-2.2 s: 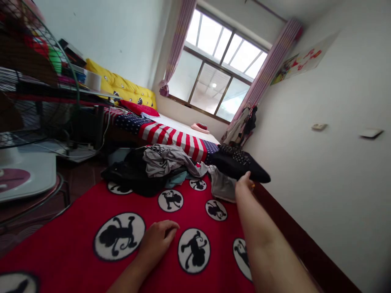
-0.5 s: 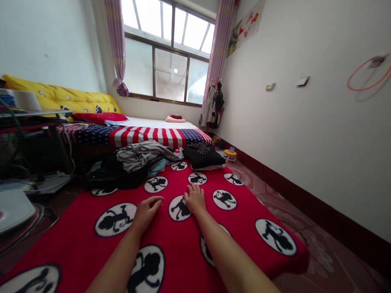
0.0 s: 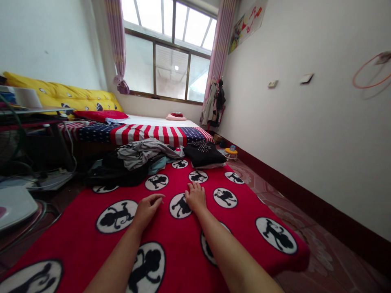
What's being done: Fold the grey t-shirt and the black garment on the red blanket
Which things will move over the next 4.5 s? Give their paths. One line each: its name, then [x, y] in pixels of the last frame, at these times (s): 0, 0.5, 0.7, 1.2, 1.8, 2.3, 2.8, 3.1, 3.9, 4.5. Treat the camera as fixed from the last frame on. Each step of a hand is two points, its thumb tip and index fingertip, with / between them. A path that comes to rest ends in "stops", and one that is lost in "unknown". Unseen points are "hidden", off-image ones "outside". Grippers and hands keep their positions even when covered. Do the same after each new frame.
grey printed t-shirt: [144, 151] [144, 151] [144, 151] [144, 151] [144, 151] [151, 149] [163, 196] [166, 202] [187, 202] [200, 202]
left hand: [163, 199]/[165, 197] [163, 199]/[166, 196] [162, 199]/[165, 197] [146, 172]/[143, 162] [146, 164]/[143, 162] [153, 152]/[152, 150] [192, 281]/[197, 276] [167, 203]/[170, 202] [140, 203]/[142, 195] [135, 199]/[138, 195]
right hand: [186, 191]/[188, 184] [186, 191]/[188, 184] [187, 191]/[188, 184] [187, 191]/[188, 184] [187, 191]/[188, 184] [187, 191]/[188, 184] [191, 184]/[189, 187] [182, 190]/[185, 181] unknown

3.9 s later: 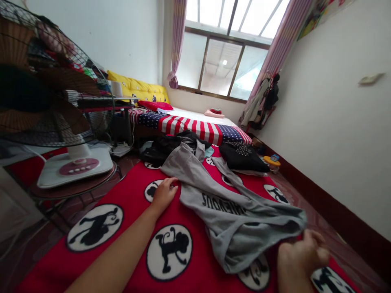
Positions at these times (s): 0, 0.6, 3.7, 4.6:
grey printed t-shirt: [219, 201] [231, 206] [200, 216] [189, 194]
left hand: [176, 186]/[179, 180] [174, 182]/[176, 179] [205, 192]/[208, 169] [219, 172]/[222, 160]

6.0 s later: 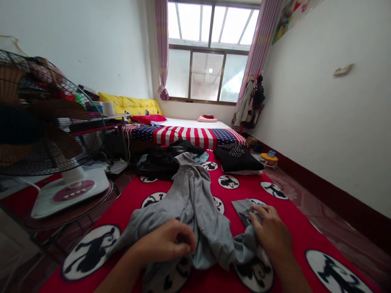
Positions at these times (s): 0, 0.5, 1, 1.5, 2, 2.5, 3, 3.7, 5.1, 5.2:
grey printed t-shirt: [189, 213] [187, 217] [196, 217] [212, 227] [195, 200] [191, 202] [191, 207] [196, 218] [180, 223] [180, 223]
left hand: [185, 247]/[196, 252] [161, 218]/[157, 210] [157, 224]/[153, 209] [149, 156]/[147, 154] [160, 192]/[160, 185] [143, 239]/[152, 234] [122, 208]/[130, 208] [181, 259]/[188, 257] [177, 199]/[177, 193] [181, 205]/[182, 203]
right hand: [252, 213]/[251, 208] [204, 184]/[215, 176] [261, 197]/[261, 194] [313, 177]/[312, 171] [258, 216]/[258, 206] [257, 260]/[249, 238] [285, 228]/[278, 229] [285, 234]/[281, 233] [203, 204]/[196, 201] [204, 196]/[200, 191]

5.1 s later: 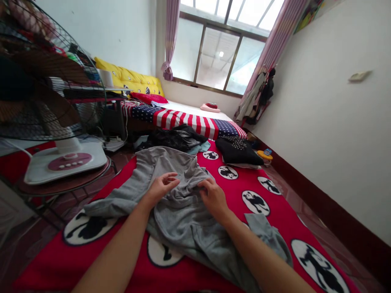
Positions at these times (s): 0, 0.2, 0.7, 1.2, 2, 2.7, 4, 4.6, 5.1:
grey printed t-shirt: [180, 205] [181, 205] [179, 207] [181, 206] [169, 204] [185, 198] [194, 207] [192, 204] [191, 209]
left hand: [180, 182]/[179, 177] [184, 189]/[183, 187] [163, 171]/[162, 168] [164, 172]/[164, 168] [135, 165]/[132, 165] unknown
right hand: [204, 190]/[198, 186] [206, 183]/[202, 177] [207, 176]/[206, 171] [204, 180]/[201, 177] [153, 223]/[165, 185] [208, 174]/[209, 174] [252, 211]/[248, 208] [285, 217]/[283, 218] [236, 201]/[239, 204]

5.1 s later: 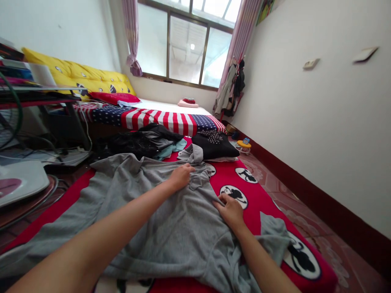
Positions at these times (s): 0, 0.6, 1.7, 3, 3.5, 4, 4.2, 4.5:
grey printed t-shirt: [165, 220] [171, 218] [168, 207] [164, 209] [144, 206] [141, 207] [139, 209] [136, 210]
left hand: [190, 174]/[196, 172] [196, 165]/[198, 163] [135, 183]/[136, 176] [134, 167]/[124, 154] [178, 208]/[181, 193] [178, 206]/[179, 191] [172, 196]/[175, 185] [150, 181]/[156, 176]
right hand: [214, 200]/[217, 202] [227, 205]/[230, 208] [239, 199]/[242, 199] [238, 198]/[241, 199] [247, 206]/[248, 199] [281, 253]/[284, 254] [268, 224]/[276, 227] [245, 177]/[250, 171]

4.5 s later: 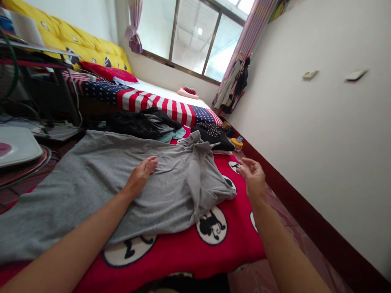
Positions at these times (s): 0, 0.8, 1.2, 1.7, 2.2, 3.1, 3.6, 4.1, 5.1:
grey printed t-shirt: [137, 186] [132, 185] [132, 186] [143, 187] [139, 188] [156, 190] [152, 189] [155, 168] [156, 167]
left hand: [154, 161]/[157, 158] [178, 232]/[184, 227] [187, 229]/[191, 220] [186, 231]/[194, 226] [192, 236]/[199, 235] [62, 251]/[97, 231] [21, 242]/[59, 231] [77, 159]/[78, 160] [65, 188]/[104, 180]
right hand: [239, 167]/[244, 162] [224, 187]/[221, 185] [186, 178]/[189, 164] [255, 205]/[259, 198] [212, 206]/[213, 205] [217, 218]/[218, 208] [237, 234]/[234, 226] [232, 157]/[234, 156] [239, 190]/[234, 189]

